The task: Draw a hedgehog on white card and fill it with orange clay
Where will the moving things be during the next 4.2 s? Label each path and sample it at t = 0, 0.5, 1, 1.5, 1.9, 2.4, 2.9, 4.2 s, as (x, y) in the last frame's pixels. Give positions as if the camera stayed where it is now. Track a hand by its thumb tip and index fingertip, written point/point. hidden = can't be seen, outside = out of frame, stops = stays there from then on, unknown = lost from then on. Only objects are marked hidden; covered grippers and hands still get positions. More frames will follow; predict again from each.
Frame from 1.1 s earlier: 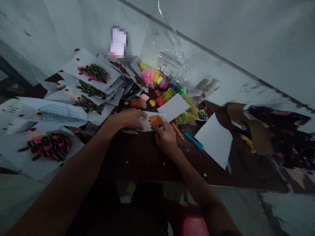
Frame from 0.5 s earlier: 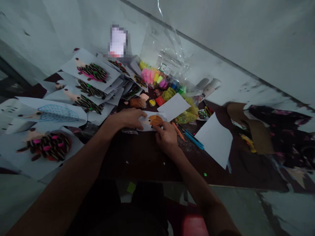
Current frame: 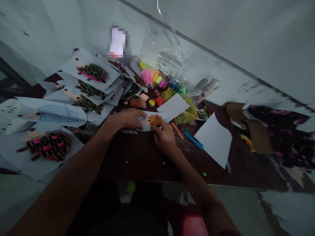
right hand: (156, 132)/(150, 127) (155, 131)/(149, 128) (167, 130)/(160, 127) (162, 134)/(156, 129) (163, 133)/(157, 127) (162, 133)/(156, 126) (164, 133)/(157, 128) (161, 128)/(158, 128)

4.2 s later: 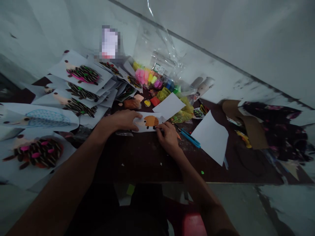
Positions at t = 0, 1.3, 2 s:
small dark brown clay piece: (157, 127) (164, 123) (163, 123)
right hand: (158, 128)/(155, 129) (165, 126)/(165, 127) (164, 123)/(163, 125)

